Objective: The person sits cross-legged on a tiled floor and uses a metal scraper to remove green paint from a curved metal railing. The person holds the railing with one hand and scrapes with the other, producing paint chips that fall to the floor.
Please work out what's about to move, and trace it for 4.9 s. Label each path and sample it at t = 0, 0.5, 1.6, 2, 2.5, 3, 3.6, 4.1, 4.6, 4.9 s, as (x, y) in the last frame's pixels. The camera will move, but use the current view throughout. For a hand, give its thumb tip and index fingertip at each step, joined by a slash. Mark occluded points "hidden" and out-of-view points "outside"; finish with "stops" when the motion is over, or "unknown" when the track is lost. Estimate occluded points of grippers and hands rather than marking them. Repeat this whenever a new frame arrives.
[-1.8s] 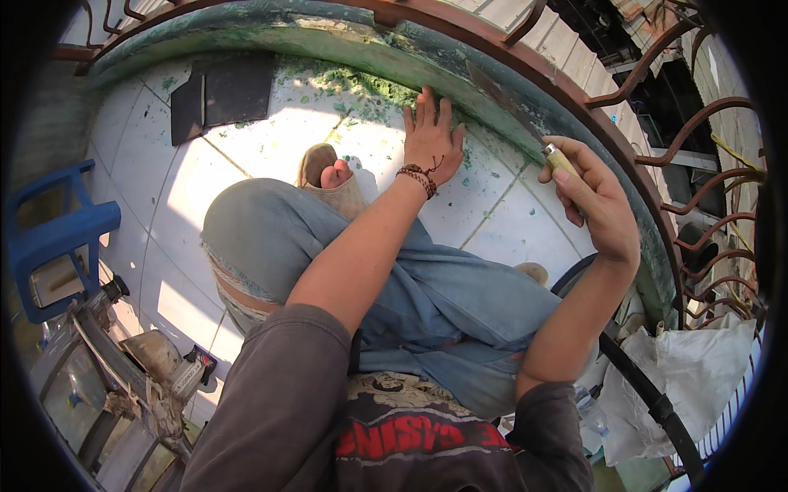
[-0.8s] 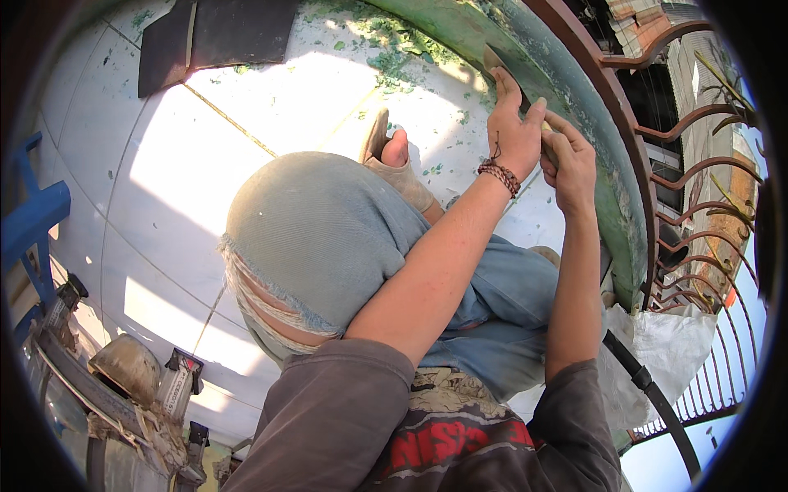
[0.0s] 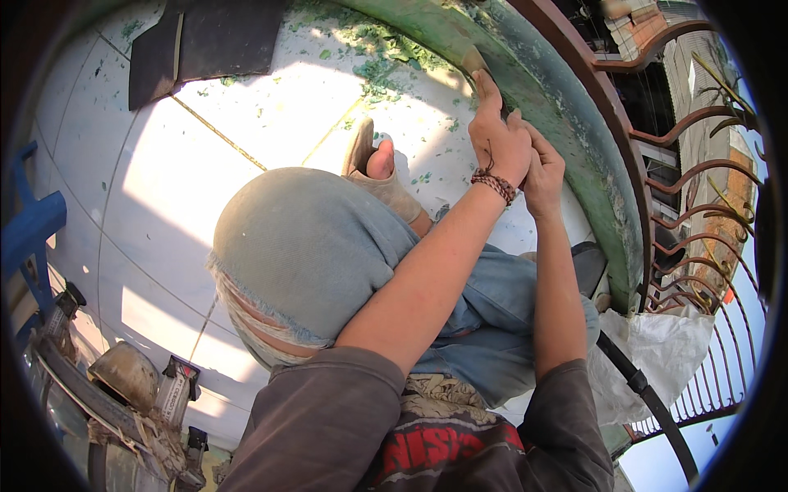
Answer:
metal paint scraper with yellowish handle: (502, 106) (483, 100) (596, 206) (602, 189) (592, 196) (595, 198) (593, 194) (594, 198) (591, 201) (587, 196)
left hand: (518, 124)/(483, 77) (500, 112)/(464, 71) (468, 108)/(471, 52) (488, 101)/(500, 40) (497, 111)/(506, 50) (503, 116)/(511, 56) (504, 117)/(511, 59) (507, 119)/(514, 61) stops
right hand: (521, 141)/(515, 122) (505, 133)/(500, 114) (579, 236)/(592, 214) (593, 220)/(594, 192) (580, 233)/(590, 202) (580, 235)/(591, 205) (584, 232)/(592, 206) (588, 239)/(594, 214) stops

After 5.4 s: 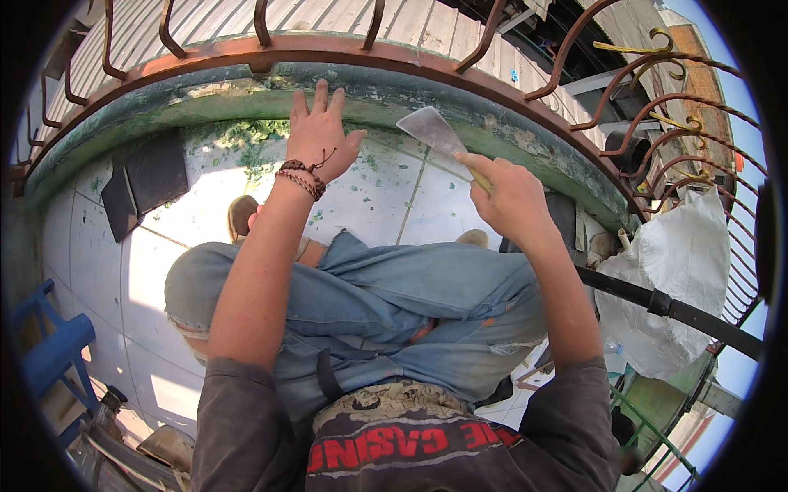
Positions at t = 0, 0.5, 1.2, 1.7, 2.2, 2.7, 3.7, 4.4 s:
metal paint scraper with yellowish handle: (451, 145) (443, 134) (428, 118) (434, 130) (435, 132) (422, 133) (394, 108) (373, 120)
left hand: (359, 132)/(337, 89) (352, 128)/(336, 89) (344, 125)/(331, 89) (341, 127)/(329, 92) (339, 128)/(327, 91) (341, 128)/(328, 88) (339, 130)/(320, 93) (308, 110)/(300, 103)
right hand: (478, 184)/(461, 156) (465, 175)/(453, 140) (444, 161)/(434, 124) (444, 174)/(440, 139) (446, 175)/(439, 138) (433, 179)/(426, 142) (419, 162)/(403, 125) (392, 165)/(378, 127)

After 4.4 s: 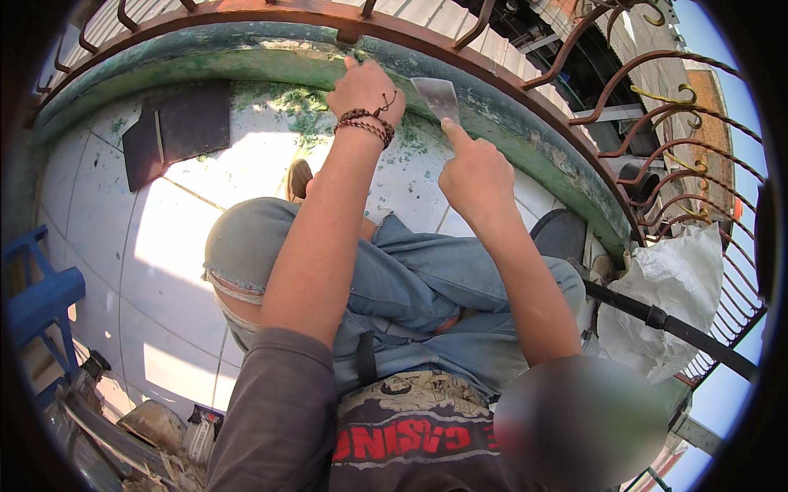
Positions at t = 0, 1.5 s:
metal paint scraper with yellowish handle: (447, 113) (496, 138)
right hand: (458, 157)/(448, 120) (473, 150)/(469, 155)

